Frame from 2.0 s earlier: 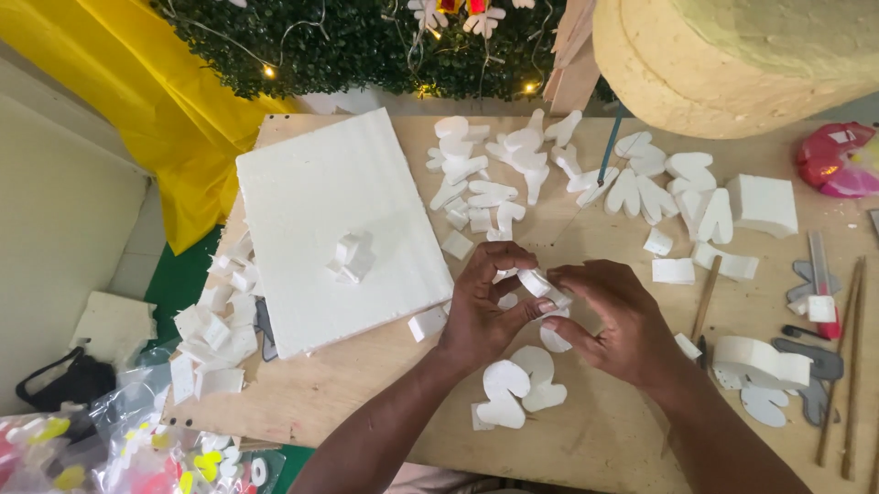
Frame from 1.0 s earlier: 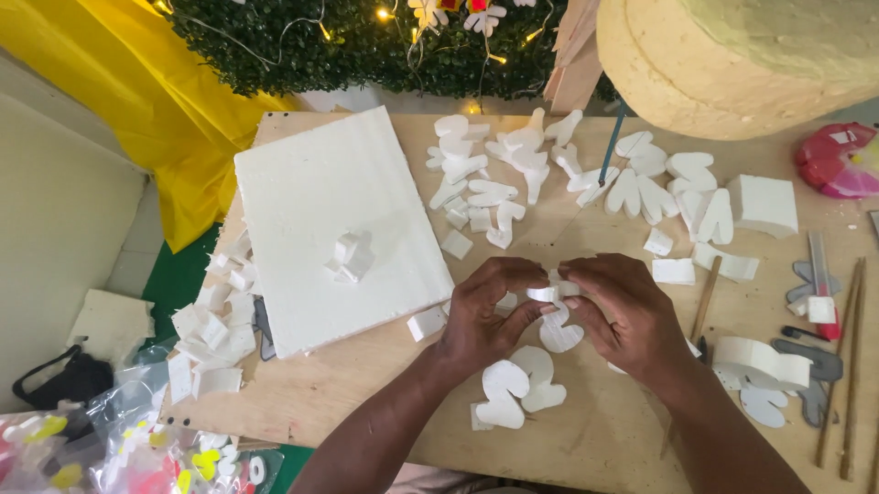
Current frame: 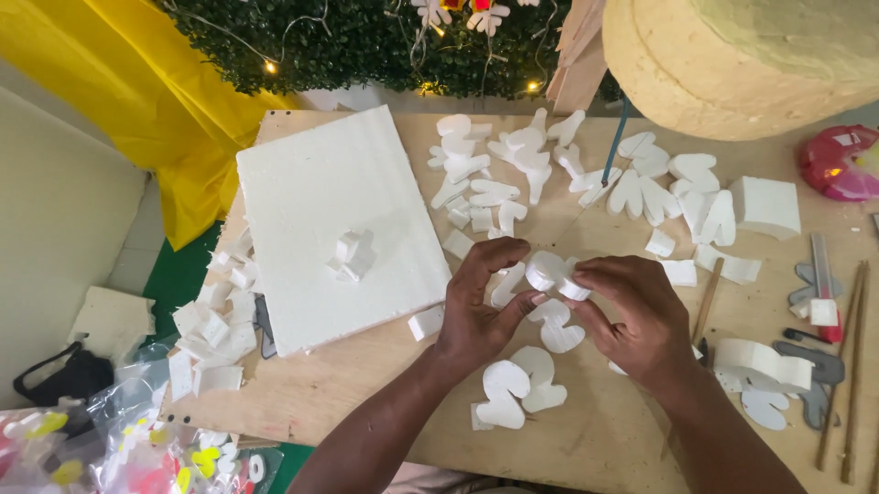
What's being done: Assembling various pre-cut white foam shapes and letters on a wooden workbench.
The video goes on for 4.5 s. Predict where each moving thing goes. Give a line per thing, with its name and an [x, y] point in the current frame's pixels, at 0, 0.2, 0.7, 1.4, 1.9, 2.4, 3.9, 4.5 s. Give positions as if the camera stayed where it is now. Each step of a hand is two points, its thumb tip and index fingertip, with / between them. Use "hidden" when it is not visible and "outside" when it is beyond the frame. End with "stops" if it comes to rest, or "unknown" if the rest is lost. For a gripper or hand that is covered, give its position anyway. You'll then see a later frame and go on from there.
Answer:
left hand: [540, 292]/[525, 251] [545, 297]/[530, 257] [532, 290]/[527, 254] [536, 293]/[522, 244] [550, 301]/[540, 249] [546, 291]/[536, 244] [540, 285]/[545, 274] [541, 286]/[542, 277]
right hand: [572, 299]/[574, 276] [575, 295]/[576, 276] [569, 307]/[582, 265] [577, 304]/[597, 256] [567, 310]/[582, 258] [561, 310]/[562, 270] [598, 288]/[602, 248] [597, 288]/[597, 256]

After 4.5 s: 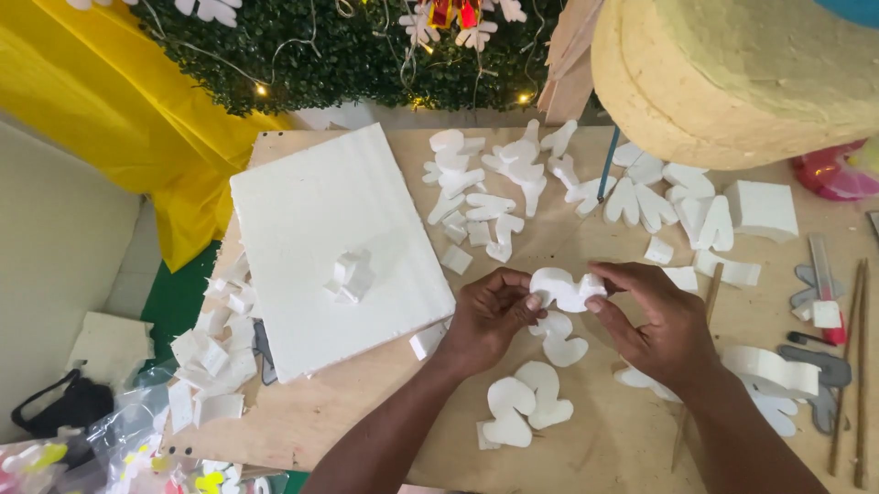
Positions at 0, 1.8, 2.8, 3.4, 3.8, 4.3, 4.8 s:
white foam letter S: [566, 290] [587, 280] [569, 315] [543, 285] [538, 282] [534, 276] [541, 286]
white foam letter S: [559, 339] [559, 339] [559, 339] [559, 339] [560, 330] [562, 329] [591, 310]
left hand: [539, 300]/[539, 290] outside [554, 346]/[563, 311] [543, 317]/[536, 290] [535, 311]/[535, 283] [530, 306]/[527, 276] [540, 319]/[530, 290]
right hand: [595, 301]/[594, 268] [611, 295]/[603, 262] [590, 314]/[574, 286] [580, 312]/[572, 279] [559, 346]/[545, 306] [565, 340]/[552, 305] [590, 310]/[587, 283]

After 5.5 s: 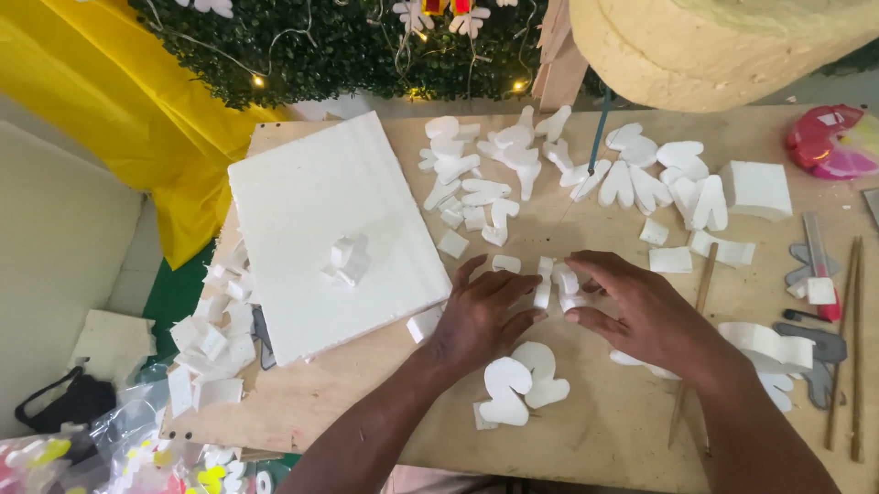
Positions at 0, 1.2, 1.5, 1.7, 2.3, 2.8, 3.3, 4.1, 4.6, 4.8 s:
white foam letter S: [544, 283] [544, 277] [541, 272] [534, 268] [536, 267] [537, 268] [542, 271] [536, 268] [517, 267] [508, 258]
white foam letter S: [566, 287] [563, 283] [561, 279] [571, 279] [574, 280] [574, 282] [573, 295] [566, 305] [555, 306] [551, 306]
left hand: [538, 310]/[539, 282] [538, 307]/[536, 286] [538, 301]/[532, 282] [536, 297]/[527, 275] [535, 298]/[526, 274] [537, 298]/[528, 276] [530, 301]/[535, 281] [528, 298]/[528, 257] [520, 296]/[500, 251] [507, 276]/[491, 243]
right hand: [573, 310]/[564, 263] [568, 318]/[566, 259] [566, 318]/[566, 258] [577, 313]/[576, 254] [579, 312]/[577, 259] [579, 310]/[579, 261] [585, 313]/[568, 262] [582, 309]/[556, 259] [566, 314]/[544, 266] [565, 311]/[541, 269]

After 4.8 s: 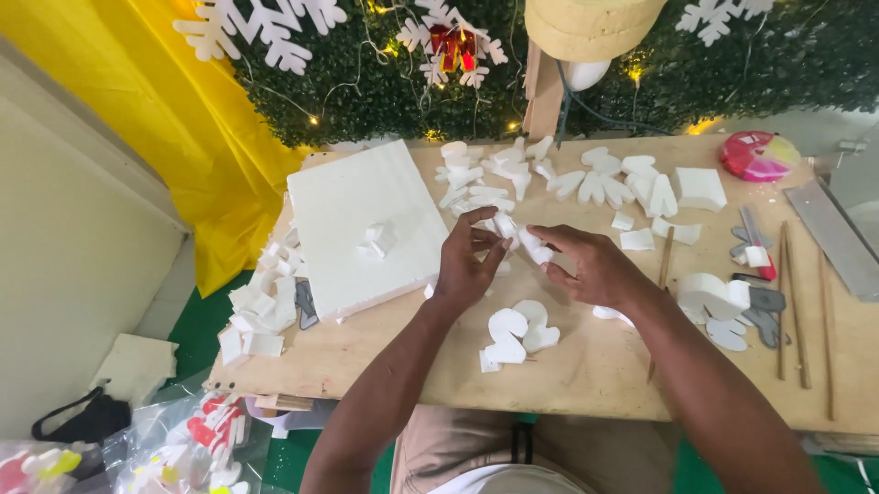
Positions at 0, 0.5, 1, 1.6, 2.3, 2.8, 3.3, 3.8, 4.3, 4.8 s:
white foam letter S: [504, 228] [518, 244] [519, 246] [519, 247] [512, 242] [517, 244] [532, 257] stops
white foam letter S: [536, 246] [560, 234] [557, 239] [551, 244] [559, 255] [561, 278] stops
left hand: [504, 243]/[491, 215] [511, 247]/[501, 221] [512, 251]/[509, 225] [514, 253]/[512, 226] [497, 236]/[511, 217] [500, 239]/[511, 219] [529, 262]/[523, 234] [536, 268]/[528, 232] [536, 268]/[534, 243] [529, 264]/[520, 237]
right hand: [551, 268]/[530, 233] [584, 244]/[562, 216] [576, 247]/[558, 221] [571, 251]/[550, 226] [581, 257]/[560, 235] [574, 269]/[560, 262] [542, 292]/[535, 239] [542, 284]/[530, 236] [539, 285]/[526, 239] [546, 280]/[535, 237]

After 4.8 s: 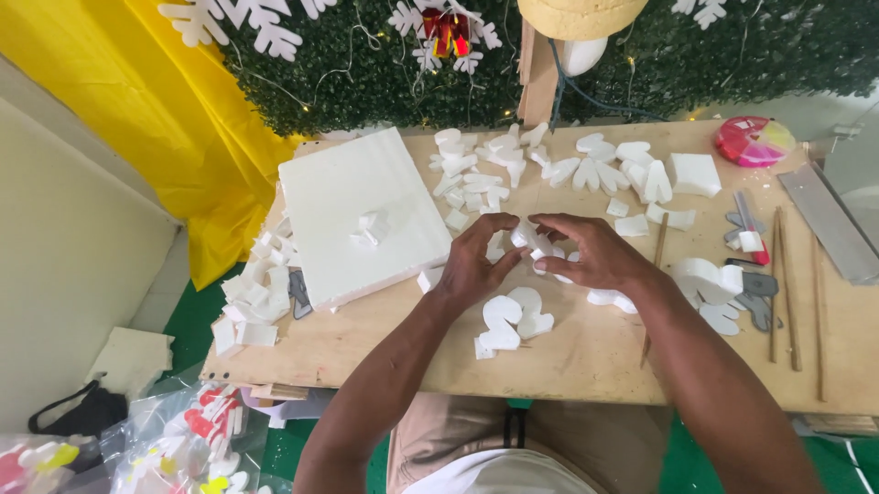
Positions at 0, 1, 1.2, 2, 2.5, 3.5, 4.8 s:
white foam letter S: [562, 263] [562, 263] [562, 263] [562, 263] [562, 263] [569, 245] [566, 251]
right hand: [541, 266]/[531, 223] [540, 266]/[531, 226] [539, 264]/[531, 227] [540, 267]/[530, 229] [554, 257]/[548, 229] [573, 253]/[566, 229] [539, 260]/[521, 244]

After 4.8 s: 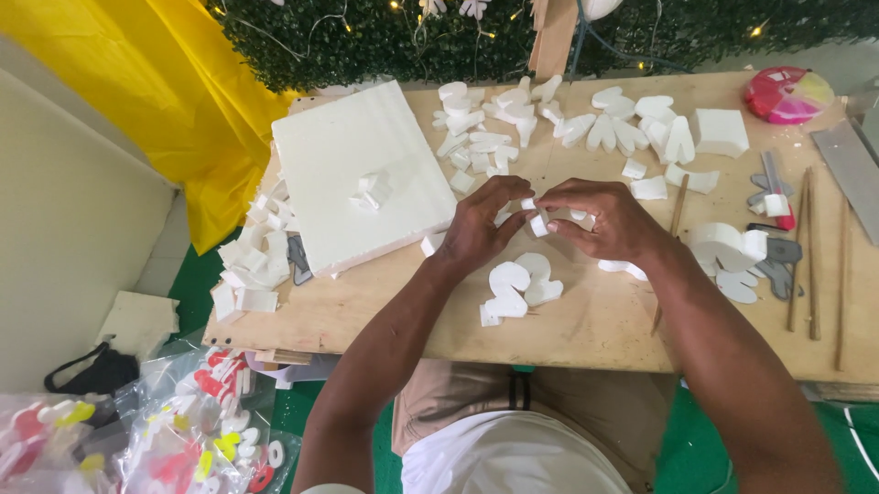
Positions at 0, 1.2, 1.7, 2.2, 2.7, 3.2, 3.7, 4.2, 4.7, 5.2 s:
white foam letter S: [534, 217] [539, 207] [538, 204] [539, 206] [531, 198] [535, 200] stops
white foam letter S: [581, 217] [581, 217] [581, 217] [581, 217] [594, 207] [592, 193] [589, 186] stops
left hand: [530, 212]/[532, 196] [536, 217]/[528, 185] [538, 224]/[532, 182] [539, 227]/[536, 180] [528, 217]/[527, 170] [531, 218]/[528, 172] [533, 220]/[529, 173] stops
right hand: [553, 223]/[534, 206] [551, 233]/[542, 182] [551, 233]/[544, 180] [554, 238]/[549, 178] [596, 220]/[591, 183] [594, 209]/[585, 178] [584, 205]/[583, 169] [586, 206]/[593, 178] [595, 183]/[588, 176] [595, 181]/[589, 170]

